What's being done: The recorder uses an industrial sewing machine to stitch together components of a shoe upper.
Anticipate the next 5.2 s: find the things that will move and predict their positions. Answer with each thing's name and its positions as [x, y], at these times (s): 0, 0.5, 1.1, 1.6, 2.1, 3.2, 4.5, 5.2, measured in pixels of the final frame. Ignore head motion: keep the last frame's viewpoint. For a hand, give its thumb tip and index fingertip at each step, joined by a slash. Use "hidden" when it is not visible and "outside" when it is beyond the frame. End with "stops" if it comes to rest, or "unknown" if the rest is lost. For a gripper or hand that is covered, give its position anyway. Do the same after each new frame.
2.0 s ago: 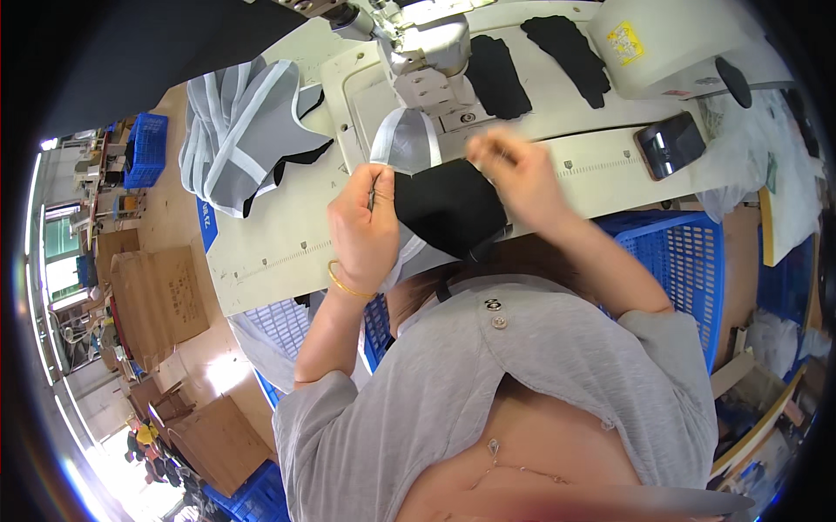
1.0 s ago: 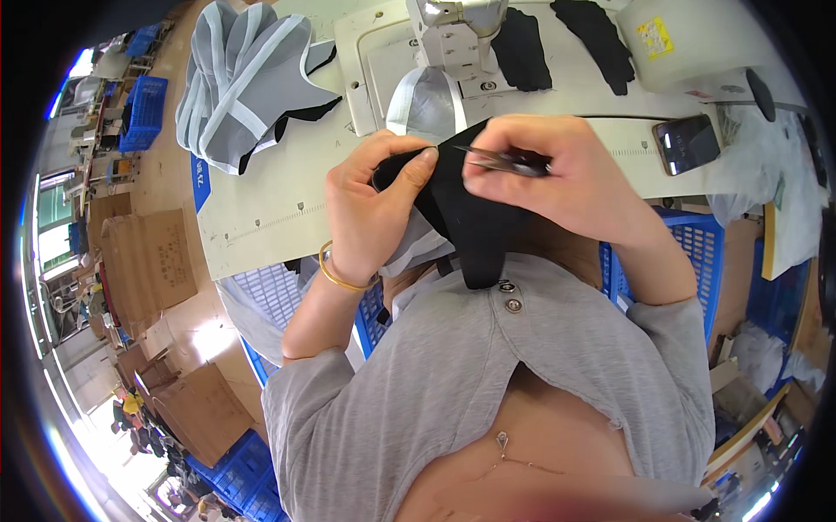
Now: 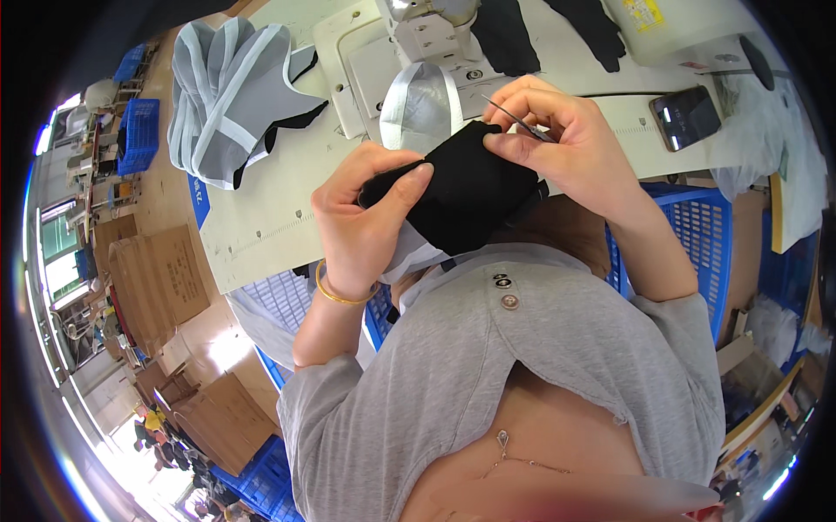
gray and black shoe upper: [451, 180] [438, 180] [339, 105] [337, 73] [333, 70] [368, 18] [386, 16] [408, 86]
metal thread snips: [522, 123] [514, 108] [467, 55] [467, 26] [458, 30] [467, 52] [466, 48] [448, 27]
left hand: [422, 175]/[418, 165] [399, 168]/[396, 159] [372, 15]/[372, 3] outside [279, 149]/[263, 91] [395, 80]/[410, 35] [391, 74]/[408, 31] [377, 56]/[394, 5]
right hand: [492, 146]/[499, 136] [481, 131]/[483, 128] [427, 74]/[433, 78] [423, 39]/[428, 44] [457, 22]/[461, 30] [436, 71]/[405, 57] [420, 61]/[405, 72] [407, 32]/[383, 37]

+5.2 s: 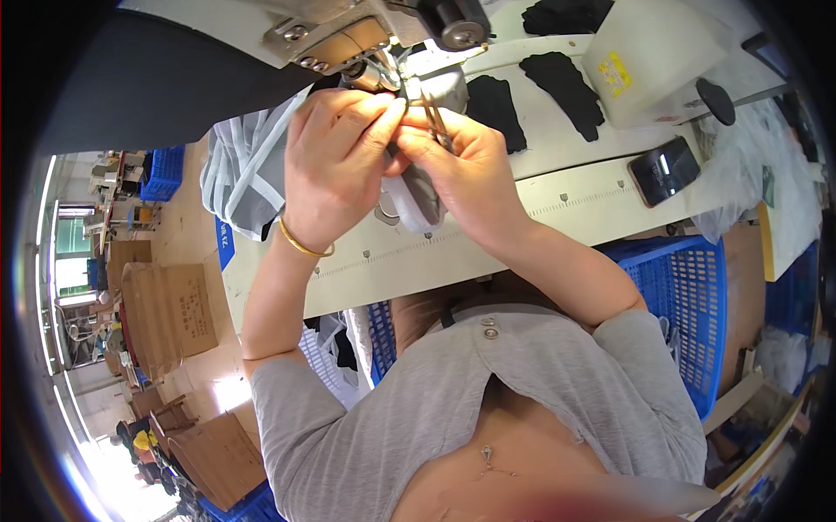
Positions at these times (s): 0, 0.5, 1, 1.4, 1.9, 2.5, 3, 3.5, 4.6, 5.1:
gray and black shoe upper: [408, 176] [408, 183] [402, 185] [336, 137] [333, 242] [427, 260] [433, 249] [432, 258] [437, 267] [437, 267]
metal thread snips: [438, 127] [440, 119] [433, 118] [437, 146] [441, 181] [431, 190] [546, 169] [481, 243] [467, 240] [474, 231]
left hand: [385, 150]/[396, 110] [374, 140]/[392, 105] [366, 127]/[383, 96] [349, 69]/[356, 60] [303, 204]/[292, 195] [397, 235]/[395, 178] [396, 232]/[391, 228] [395, 228]/[400, 209] [408, 235]/[406, 227] [405, 226]/[399, 219]
right hand: [406, 133]/[389, 134] [410, 139]/[387, 123] [408, 141]/[386, 114] [390, 187]/[362, 161] [425, 178]/[405, 161] [415, 228]/[408, 213] [462, 180]/[461, 162] [454, 235]/[427, 227] [448, 242]/[440, 227] [450, 241]/[443, 225]

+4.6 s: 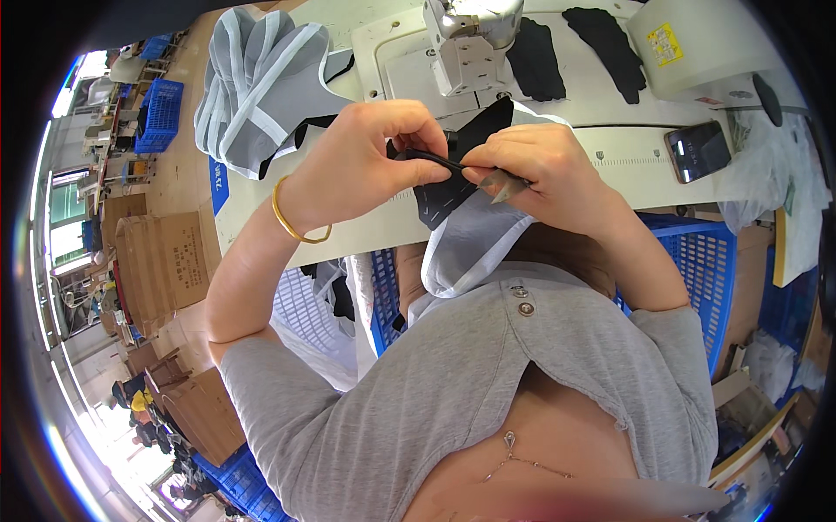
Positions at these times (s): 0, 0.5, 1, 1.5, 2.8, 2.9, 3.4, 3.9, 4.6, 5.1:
gray and black shoe upper: [468, 211] [467, 211] [467, 212] [450, 186] [448, 116] [466, 127] [461, 115] [440, 100] [456, 107] [459, 99]
metal thread snips: [503, 184] [512, 175] [526, 169] [532, 140] [528, 68] [533, 62] [518, 45] [531, 44] [533, 50] [533, 32]
left hand: [437, 171]/[435, 162] [433, 161]/[426, 153] [429, 150]/[423, 145] [416, 97]/[422, 91] [400, 93]/[412, 22] [440, 125]/[459, 47] [435, 107]/[459, 49] [428, 65]/[439, 30] [442, 41]/[451, 18] [438, 68]/[448, 30]
right hand: [480, 184]/[474, 166] [483, 183]/[477, 164] [479, 175]/[482, 160] [483, 143]/[486, 138] [477, 58]/[474, 69] [480, 57]/[471, 67] [471, 42]/[469, 73] [478, 42]/[469, 56] [483, 46]/[488, 74] [483, 34]/[472, 45]

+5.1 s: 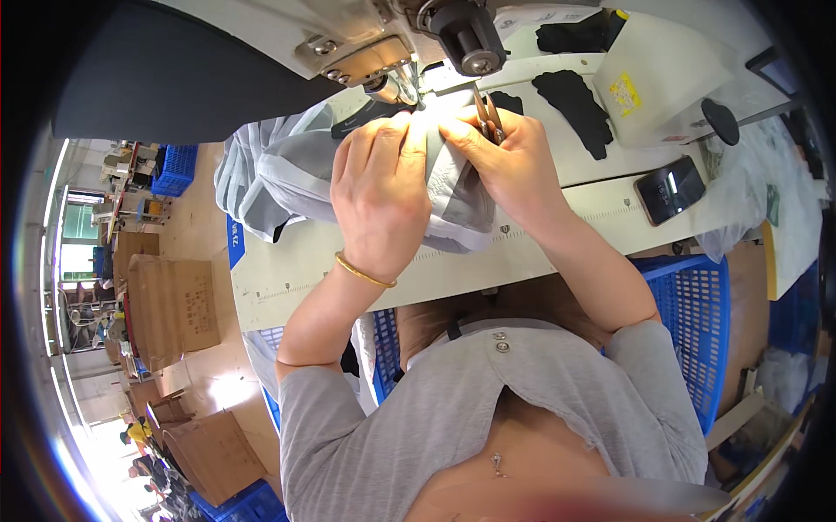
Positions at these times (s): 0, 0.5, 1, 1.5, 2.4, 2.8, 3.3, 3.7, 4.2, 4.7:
gray and black shoe upper: [431, 183] [428, 181] [378, 167] [387, 180] [447, 279] [453, 266] [450, 263] [442, 273] [441, 282] [443, 285]
metal thread snips: [489, 117] [487, 112] [489, 109] [485, 132] [512, 207] [520, 214] [524, 224] [512, 260] [514, 235] [500, 246]
left hand: [414, 157]/[420, 125] [405, 146]/[417, 119] [387, 202]/[394, 198] [355, 172]/[354, 158] [469, 265]/[471, 250] [465, 240]/[468, 240] [452, 219]/[462, 228] [463, 239]/[465, 243] [465, 251]/[461, 247] [467, 254]/[457, 246]
right hand: [447, 127]/[441, 134] [446, 126]/[442, 132] [447, 125]/[463, 148] [441, 149]/[457, 162] [485, 233]/[491, 243] [485, 239]/[487, 237] [493, 238]/[490, 228] [491, 255]/[476, 245] [490, 251]/[484, 236] [493, 253]/[484, 239]

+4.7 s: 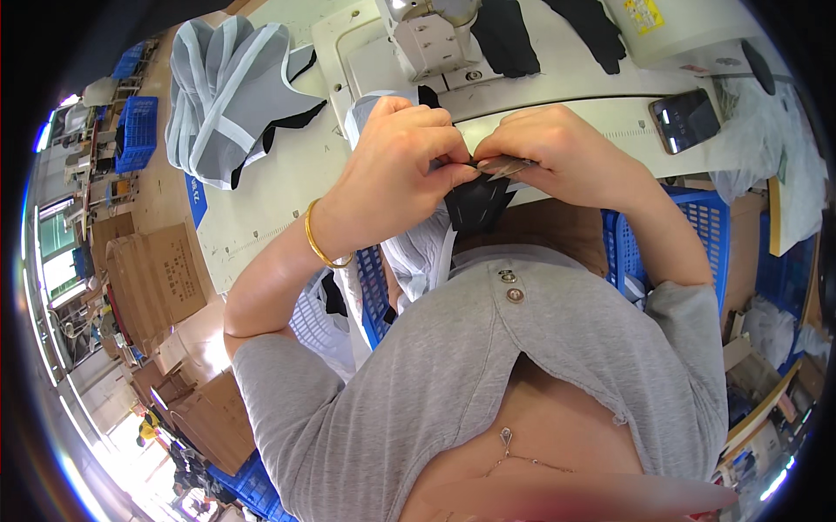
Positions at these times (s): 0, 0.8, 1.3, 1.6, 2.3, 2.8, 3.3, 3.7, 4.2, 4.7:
gray and black shoe upper: [438, 215] [442, 188] [453, 181] [446, 195] [314, 94] [315, 53] [314, 53] [293, 36] [310, 2] [270, 5]
metal thread snips: [507, 166] [519, 170] [531, 163] [527, 169] [474, 58] [490, 16] [469, 26] [488, 25] [469, 21] [467, 19]
left hand: [466, 175]/[453, 167] [450, 148]/[451, 176] [468, 143]/[454, 127] [461, 177]/[449, 159] [359, 22]/[370, 11] [302, 155]/[303, 130] [297, 13]/outside [418, 73]/[414, 28] [385, 44]/[393, 11] [375, 27]/outside
right hand: [497, 174]/[487, 157] [511, 172]/[502, 154] [520, 170]/[509, 150] [520, 175]/[508, 157] [419, 57]/[419, 75] [431, 16]/[429, 38] [420, 25]/[413, 43] [430, 25]/[417, 38] [417, 16]/[404, 39] [413, 18]/[399, 46]

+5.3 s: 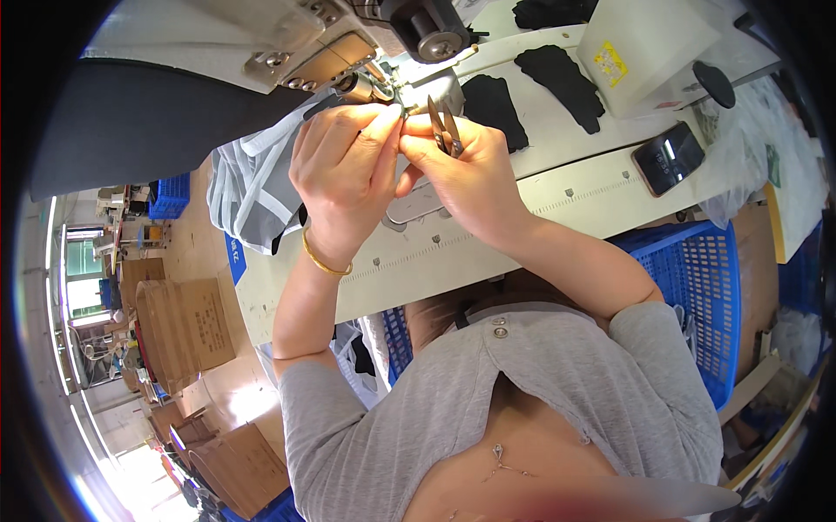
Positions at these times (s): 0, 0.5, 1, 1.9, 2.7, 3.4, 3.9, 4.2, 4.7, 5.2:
gray and black shoe upper: [307, 111] [326, 103] [332, 101] [368, 115] [386, 121] [426, 286] [431, 274] [438, 275] [433, 266] [451, 276]
metal thread snips: [444, 128] [436, 129] [432, 139] [465, 149] [472, 156] [455, 233] [467, 239] [460, 243] [473, 220] [454, 212]
left hand: [394, 126]/[391, 115] [376, 140]/[385, 112] [372, 145]/[382, 112] [382, 128]/[347, 85] [371, 105]/[363, 84] [381, 214]/[397, 226] [397, 210]/[414, 221] [408, 212]/[423, 222] [385, 213]/[407, 222] [408, 214]/[433, 228]
right hand: [405, 142]/[390, 144] [405, 141]/[391, 151] [403, 157]/[378, 143] [431, 161]/[404, 144] [439, 166]/[412, 163] [425, 255]/[433, 251] [471, 252]/[470, 222] [471, 257]/[461, 227] [462, 240]/[464, 206] [454, 231]/[462, 203]

